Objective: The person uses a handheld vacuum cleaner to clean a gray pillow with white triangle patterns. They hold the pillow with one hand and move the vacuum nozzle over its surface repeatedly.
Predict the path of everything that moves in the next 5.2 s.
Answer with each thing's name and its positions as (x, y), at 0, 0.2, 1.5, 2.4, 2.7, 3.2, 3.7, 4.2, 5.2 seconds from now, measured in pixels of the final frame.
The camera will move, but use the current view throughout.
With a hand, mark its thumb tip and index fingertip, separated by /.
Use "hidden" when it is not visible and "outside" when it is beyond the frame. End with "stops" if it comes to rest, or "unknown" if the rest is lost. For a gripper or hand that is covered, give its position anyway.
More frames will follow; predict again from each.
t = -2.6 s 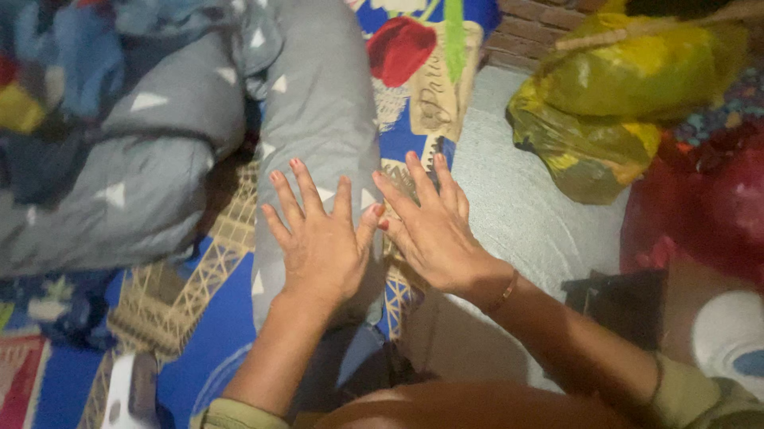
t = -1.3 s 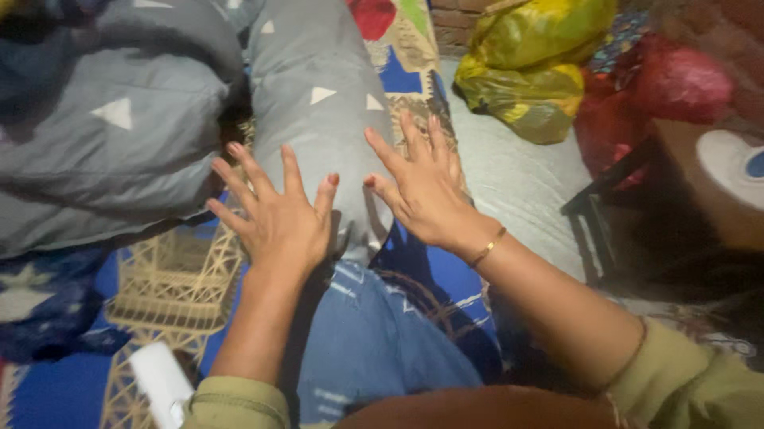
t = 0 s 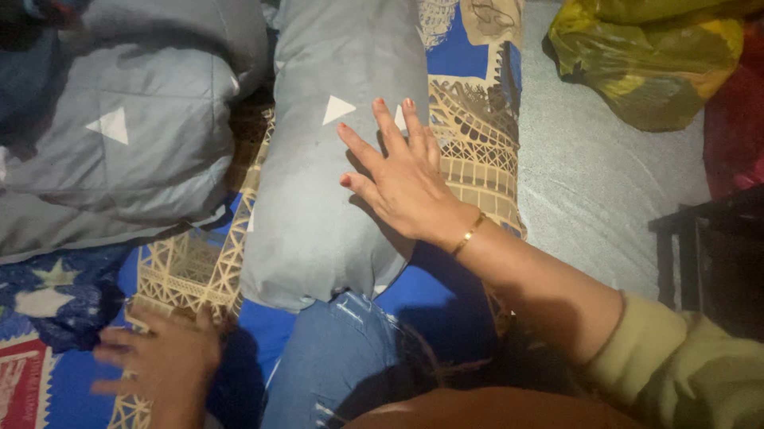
white handheld vacuum cleaner: (203, 394) (208, 399) (286, 252) (328, 285) (398, 391) (436, 288) (447, 315) (428, 227) (471, 253)
gray bolster pillow with white triangles: (340, 125) (340, 125) (340, 125) (343, 101) (342, 112) (335, 145) (340, 128) (358, 156) (384, 187)
left hand: (207, 303)/(136, 305) (204, 333)/(163, 336) (398, 335)/(398, 322) (306, 291)/(263, 265) (323, 255)/(322, 227) (323, 250)/(231, 223) (320, 256)/(269, 210) (384, 282)/(334, 241) (406, 275)/(361, 231)
right hand: (348, 182)/(342, 132) (350, 189)/(344, 140) (448, 231)/(418, 238) (402, 309)/(409, 236) outside/(499, 366) (506, 361)/(532, 287) (518, 402)/(540, 318) (503, 283)/(516, 199) (535, 327)/(557, 248)

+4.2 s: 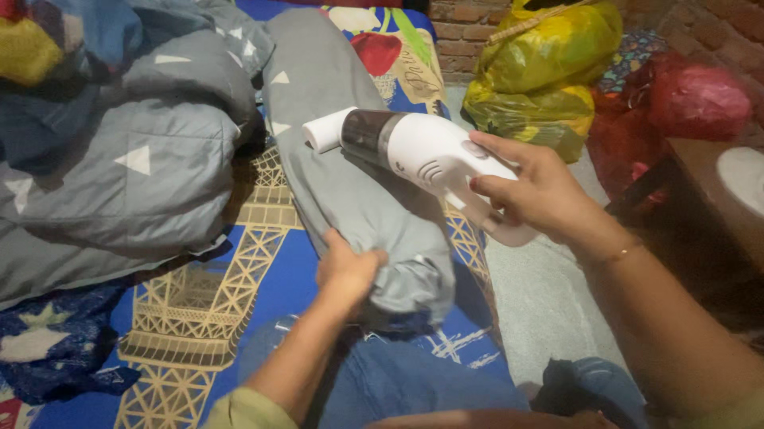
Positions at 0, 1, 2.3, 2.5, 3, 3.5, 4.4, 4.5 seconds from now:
white handheld vacuum cleaner: (420, 151) (450, 173) (493, 176) (472, 168) (502, 174) (443, 167) (541, 196) (570, 210)
gray bolster pillow with white triangles: (344, 167) (370, 184) stops
left hand: (383, 255)/(333, 235) (401, 239)/(357, 216) (412, 249)/(353, 222) (412, 249)/(352, 221) (412, 248)/(353, 218) (410, 249)/(351, 220) (406, 245)/(343, 221) (403, 248)/(344, 227)
right hand: (476, 186)/(471, 137) (506, 219)/(504, 166) (561, 221)/(556, 171) (520, 209)/(519, 161) (587, 208)/(570, 157) (497, 205)/(496, 151) (612, 233)/(605, 195) (663, 248)/(644, 217)

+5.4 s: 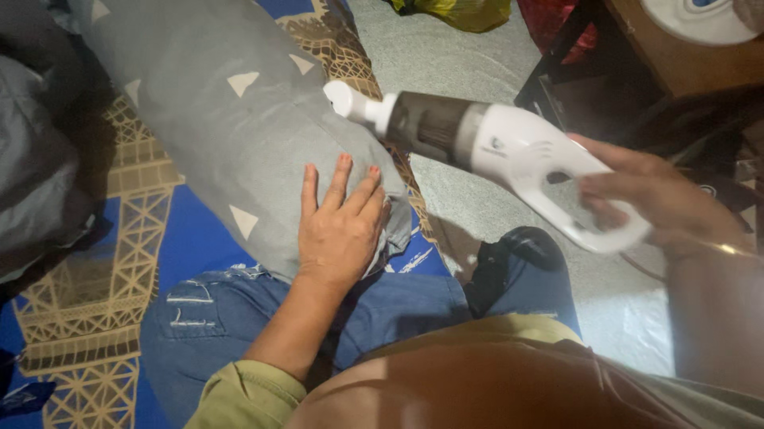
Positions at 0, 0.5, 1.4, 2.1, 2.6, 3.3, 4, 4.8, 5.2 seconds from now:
white handheld vacuum cleaner: (499, 145) (489, 123) (400, 70) (263, 64) (301, 84) (257, 110) (245, 104) (326, 79) (338, 88)
gray bolster pillow with white triangles: (245, 113) (232, 125) (232, 125) (232, 125) (232, 125) (232, 125) (232, 125) (210, 109) (216, 116)
left hand: (385, 206)/(381, 189) (390, 217)/(386, 209) (380, 224)/(382, 210) (376, 225)/(380, 212) (375, 229)/(378, 211) (374, 228)/(375, 224) (372, 236)/(375, 227) (293, 224)/(294, 220) (298, 196)/(271, 175)
right hand: (585, 187)/(574, 149) (571, 163)/(561, 120) (483, 109)/(472, 47) (332, 113)/(318, 31) (387, 138)/(377, 51) (354, 158)/(318, 63) (328, 148)/(305, 54) (395, 126)/(398, 50) (413, 138)/(407, 57)

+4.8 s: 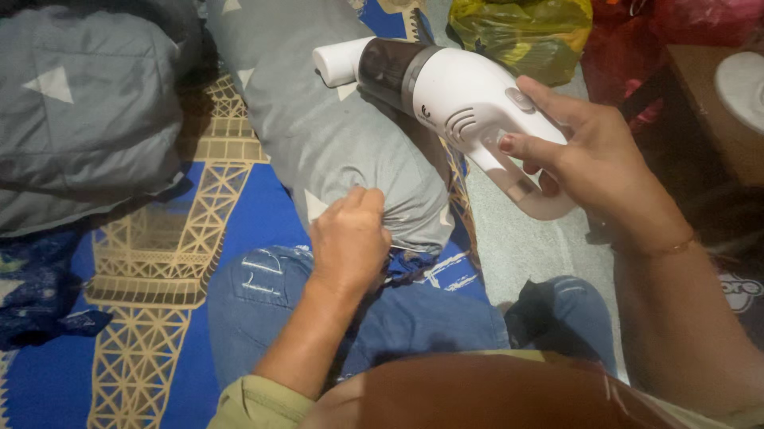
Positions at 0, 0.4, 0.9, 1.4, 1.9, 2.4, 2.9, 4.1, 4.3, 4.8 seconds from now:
white handheld vacuum cleaner: (449, 95) (460, 105) (471, 114) (419, 70) (341, 113) (316, 118) (359, 124) (360, 98) (370, 110) (365, 121)
gray bolster pillow with white triangles: (325, 101) (329, 109) (334, 116) (297, 102) (141, 195) (137, 175) stops
left hand: (370, 218)/(373, 214) (382, 193)/(358, 170) (357, 186)/(337, 202) (254, 154)/(230, 157) (43, 226)/(17, 224) outside (230, 162)/(178, 136) (252, 185)/(249, 181) (259, 184)/(254, 182) (269, 194)/(264, 171)
right hand: (504, 147)/(518, 83) (519, 160)/(527, 90) (550, 167)/(544, 92) (486, 122)/(490, 52) (424, 160)/(414, 95) (386, 169)/(380, 107) (427, 176)/(423, 110) (399, 140)/(415, 96) (418, 157)/(430, 114) (401, 166)/(413, 122)

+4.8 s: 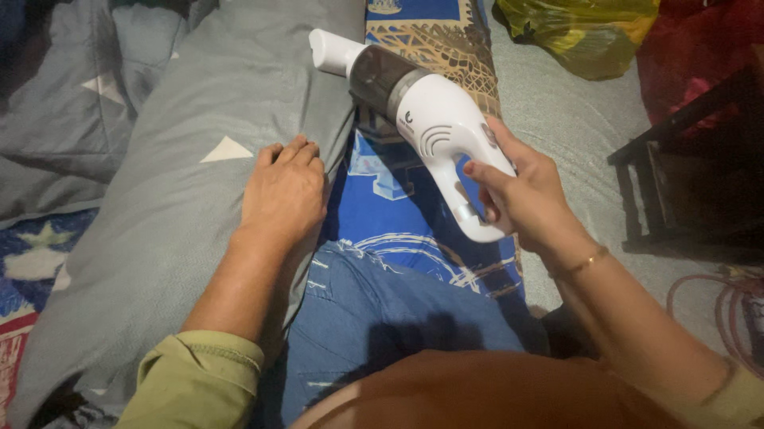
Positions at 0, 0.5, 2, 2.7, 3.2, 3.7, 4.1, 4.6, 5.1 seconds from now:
white handheld vacuum cleaner: (430, 119) (441, 161) (449, 186) (446, 183) (428, 123) (399, 135) (399, 128) (430, 137) (427, 136)
left hand: (318, 187)/(314, 163) (320, 185)/(315, 164) (324, 180)/(315, 156) (326, 182)/(317, 157) (325, 183)/(315, 160) (326, 179)/(317, 166) (326, 183)/(315, 166) (328, 172)/(320, 124) (317, 148)/(298, 115)
right hand: (467, 172)/(481, 122) (490, 225)/(497, 172) (493, 241)/(501, 203) (495, 247)/(504, 201) (467, 185)/(479, 137) (448, 204)/(461, 139) (444, 199)/(462, 137) (463, 195)/(482, 151) (456, 191)/(474, 151)

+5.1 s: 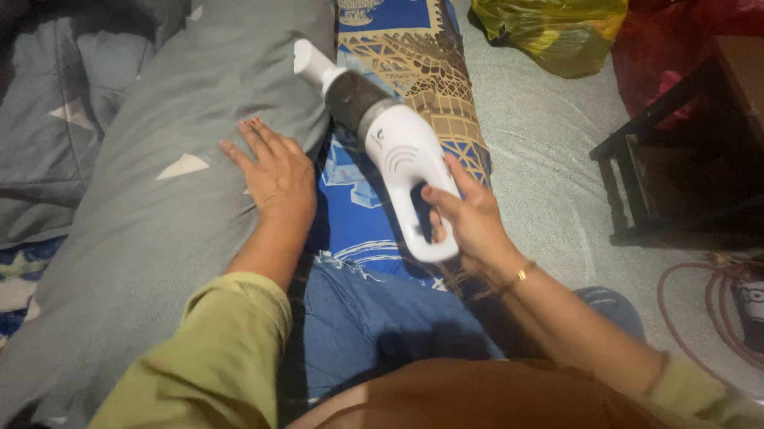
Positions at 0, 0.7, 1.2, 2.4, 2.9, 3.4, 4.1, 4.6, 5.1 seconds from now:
white handheld vacuum cleaner: (395, 143) (398, 146) (429, 163) (424, 171) (414, 112) (424, 190) (429, 176) (423, 147) (425, 213)
gray bolster pillow with white triangles: (185, 179) (173, 180) (153, 238) (178, 232) stops
left hand: (291, 161)/(270, 130) (284, 181)/(283, 184) (227, 299)/(232, 296) (306, 184)/(258, 130) (304, 185)/(258, 133) (306, 188)/(257, 133) (306, 189)/(259, 135) (306, 190)/(249, 135) (313, 195)/(245, 136)
right hand: (426, 196)/(444, 155) (427, 200)/(447, 160) (464, 224)/(485, 182) (466, 245)/(484, 190) (436, 179)/(459, 126) (460, 263)/(480, 204) (467, 250)/(487, 191) (453, 211)/(474, 159) (472, 293)/(489, 227)

